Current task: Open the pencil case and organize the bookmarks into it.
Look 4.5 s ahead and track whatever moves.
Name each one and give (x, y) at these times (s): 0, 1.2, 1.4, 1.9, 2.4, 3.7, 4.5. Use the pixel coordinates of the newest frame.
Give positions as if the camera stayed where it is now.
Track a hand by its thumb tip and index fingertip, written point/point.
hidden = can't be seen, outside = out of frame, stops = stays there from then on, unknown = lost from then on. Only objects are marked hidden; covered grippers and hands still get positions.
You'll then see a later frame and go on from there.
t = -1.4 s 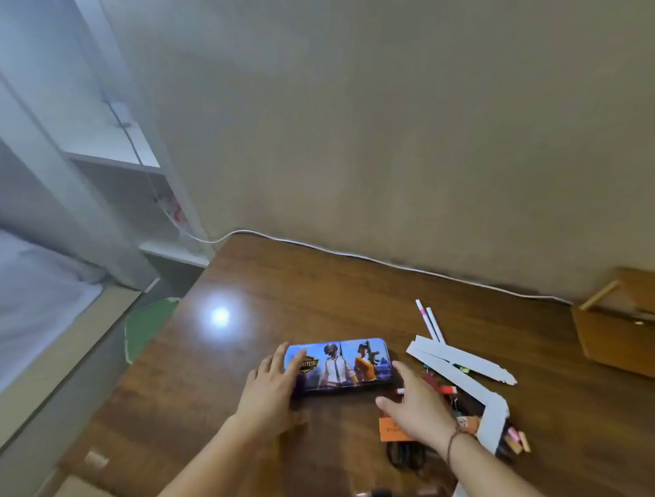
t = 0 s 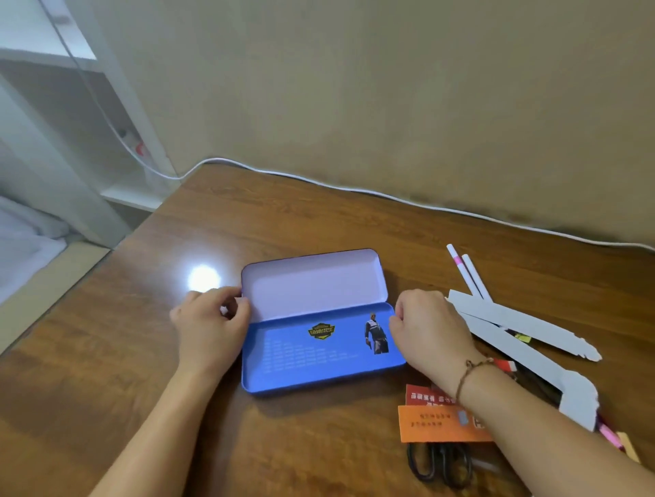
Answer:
blue tin pencil case: (316, 313) (286, 366) stops
blue inner tray: (322, 350) (251, 482) outside (254, 480) stops
teal bookmark with white back: (578, 405) (578, 405) (578, 405) (578, 405) (523, 435) (418, 380) (430, 405)
dark red bookmark: (432, 397) (432, 397) (432, 397) (432, 397) (432, 397) (565, 475) (542, 471)
left hand: (240, 301)/(246, 299) (192, 304)/(195, 305) (268, 353)/(268, 345) (538, 465)/(533, 421) (546, 495)/(540, 450) (477, 400)/(505, 403) outside/(550, 428)
right hand: (396, 310)/(402, 322) (355, 416)/(356, 421) (350, 424)/(361, 413) outside (532, 480)/(589, 468) outside/(581, 489) outside

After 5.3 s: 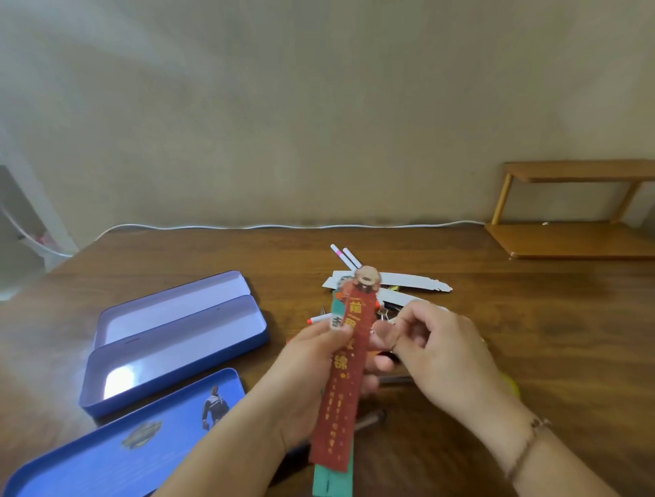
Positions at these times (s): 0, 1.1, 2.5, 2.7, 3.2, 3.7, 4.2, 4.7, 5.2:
teal bookmark with white back: (334, 480) (328, 485) (317, 483) (309, 473) (291, 478) (298, 468) (305, 458) outside hidden
dark red bookmark: (345, 369) (320, 399) (311, 463) (304, 452) (295, 458) (300, 447) (301, 435) (278, 481) hidden
orange bookmark: hidden (346, 364) (305, 440) (301, 431) (293, 437) (285, 430) (282, 424) hidden hidden
red bookmark with yellow lettering and white back: hidden hidden (334, 351) (326, 346) (329, 346) (336, 304) (325, 295) hidden hidden
indigo bookmark with white back: (399, 298) (399, 298) (399, 298) (391, 307) (367, 325) (273, 350) (251, 354) outside hidden
lilac bookmark with white back: (396, 280) (396, 280) (396, 280) (396, 280) (396, 280) (399, 279) (433, 218) (352, 379) (425, 365)
left hand: (355, 325)/(378, 324) (353, 320)/(372, 327) (346, 330)/(359, 342) (340, 327)/(353, 329) (335, 296)/(375, 333) (346, 328)/(368, 321) (333, 334)/(363, 320) (367, 379)/(402, 339) (393, 378)/(411, 374)
right hand: (373, 325)/(399, 338) (356, 333)/(372, 321) (405, 320)/(420, 277) (413, 312)/(412, 297) (460, 293)/(445, 265) (409, 275)/(409, 253) (469, 225)/(455, 223) (374, 318)/(363, 263) (474, 350)/(455, 344)

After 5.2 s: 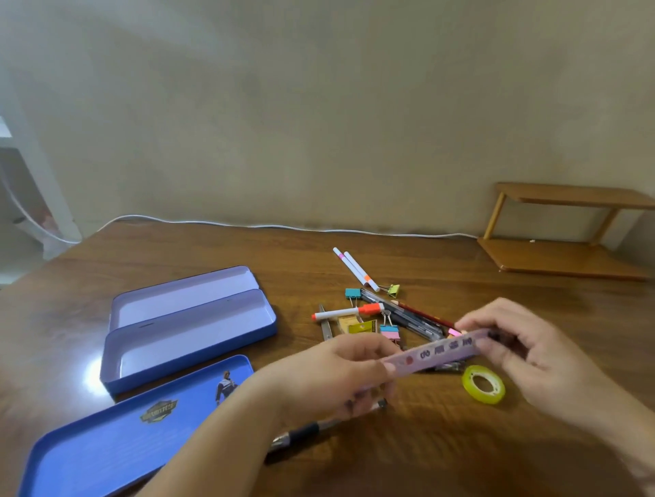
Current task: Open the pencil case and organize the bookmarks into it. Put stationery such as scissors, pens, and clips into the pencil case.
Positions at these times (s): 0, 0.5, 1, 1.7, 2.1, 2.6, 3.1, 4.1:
lilac bookmark with white back: (425, 357) (456, 391) (409, 363) (264, 281) (177, 330) (174, 329) (197, 319) (212, 322)
black-handled scissors: (327, 332) (327, 332) (327, 332) (327, 332) (327, 332) (327, 332) (327, 332) (352, 367)
left hand: (398, 366)/(412, 364) (421, 358)/(435, 375) (386, 339)/(400, 353) (197, 236)/(214, 257) (125, 325)/(136, 317) (145, 351)/(145, 322) (162, 338)/(160, 308) (369, 328)/(363, 317)
right hand: (470, 344)/(454, 337) (496, 403)/(480, 377) (444, 386)/(447, 360) (303, 301)/(292, 285) (201, 313)/(192, 316) (199, 312)/(200, 310) (247, 308)/(245, 299) (414, 350)/(412, 340)

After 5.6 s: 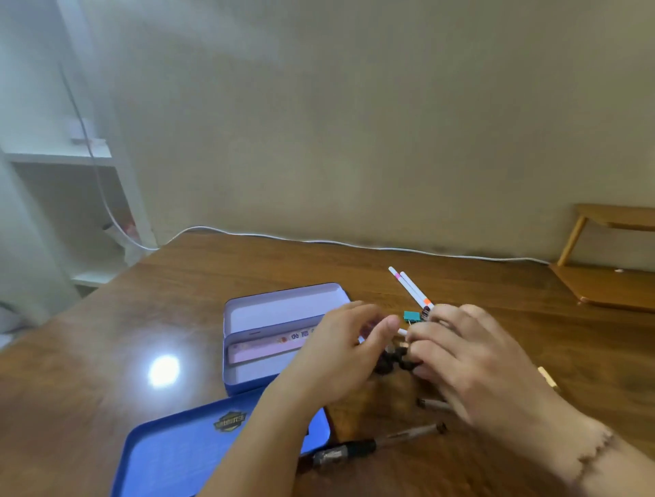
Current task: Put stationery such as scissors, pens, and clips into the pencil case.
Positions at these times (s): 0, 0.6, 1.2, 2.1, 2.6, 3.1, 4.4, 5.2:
black-handled scissors: (397, 356) (284, 288) (256, 359) (300, 344) (303, 342) (303, 352) (289, 350) (289, 350)
white marker with red-orange cap: (410, 335) (410, 335) (410, 335) (410, 335) (410, 335) (410, 332) (288, 331) (283, 324)
pink binder clip: (456, 368) (456, 368) (456, 368) (464, 378) (469, 384) stops
left hand: (400, 315)/(399, 340) (259, 260)/(275, 277) (276, 341)/(265, 326) (311, 351)/(289, 307) (307, 345)/(302, 334) (305, 348)/(298, 346) (266, 331)/(276, 325) (274, 343)/(278, 336)
right hand: (418, 362)/(412, 356) (307, 302)/(297, 283) (271, 338)/(272, 330) (442, 366)/(451, 360) (452, 376)/(463, 376) (420, 343)/(427, 342) (484, 334)/(484, 334) (429, 283)/(437, 295)

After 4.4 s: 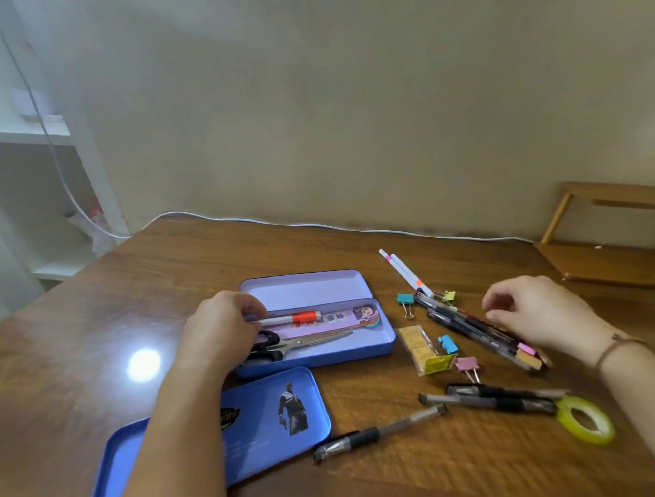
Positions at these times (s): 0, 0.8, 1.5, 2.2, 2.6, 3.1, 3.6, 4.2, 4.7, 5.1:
white marker with red-orange cap: (285, 320) (309, 315) stops
white marker with orange band: (411, 275) (412, 262) (316, 322) (309, 322) (316, 321) (326, 320) stops
white marker with pink band: (399, 270) (399, 270) (367, 293) (326, 324) (315, 327) (329, 324) (330, 323) (327, 326) (329, 325) (334, 325)
teal binder clip: (405, 299) (405, 299) (405, 299) (405, 299) (405, 299) (405, 299) (400, 278) (368, 310) stops
left hand: (256, 320)/(267, 313) (265, 332)/(269, 324) (267, 317)/(274, 317) (258, 309)/(274, 302) (288, 328)/(292, 323) (304, 321)/(316, 310) (304, 322)/(321, 317) (307, 326)/(318, 318) (312, 326)/(314, 319) (308, 315)/(305, 318)
right hand: (480, 313)/(480, 313) (422, 264)/(430, 276) (332, 295)/(342, 296) (338, 315)/(338, 308) (328, 316)/(336, 314) (417, 288)/(411, 283) (399, 278)/(398, 276) (359, 297)/(364, 297) (365, 308)/(365, 307) (449, 285)/(433, 281)

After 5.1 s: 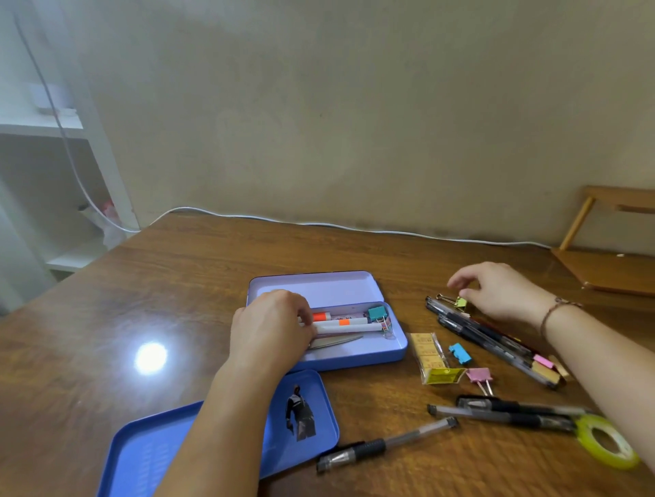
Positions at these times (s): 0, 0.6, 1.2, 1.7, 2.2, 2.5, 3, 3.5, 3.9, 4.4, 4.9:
yellow-green binder clip: (461, 302) (437, 278) (412, 314) (391, 347) stops
light blue binder clip: (460, 354) (460, 354) (460, 354) (460, 354) (459, 350) (428, 308) (393, 334) stops
pink binder clip: (479, 375) (479, 375) (479, 375) (479, 375) (479, 375) (479, 375) (479, 375) (476, 376) (462, 300) (362, 332) (373, 340)
left hand: (314, 318)/(312, 320) (311, 322)/(306, 325) (312, 320)/(307, 325) (312, 322)/(306, 325) (311, 322)/(306, 330) (314, 322)/(307, 326) (314, 322)/(306, 325) (312, 323)/(306, 322) (312, 324)/(308, 325) (311, 324)/(307, 329) (328, 340)/(310, 325)
right hand: (461, 291)/(445, 286) (438, 284)/(439, 280) (370, 330)/(387, 332) (402, 311)/(395, 310) (448, 351)/(450, 347) (419, 305)/(425, 301) (375, 317)/(381, 318) (465, 377)/(465, 365) (456, 305)/(456, 303) (353, 328)/(359, 325) (428, 349)/(424, 333)

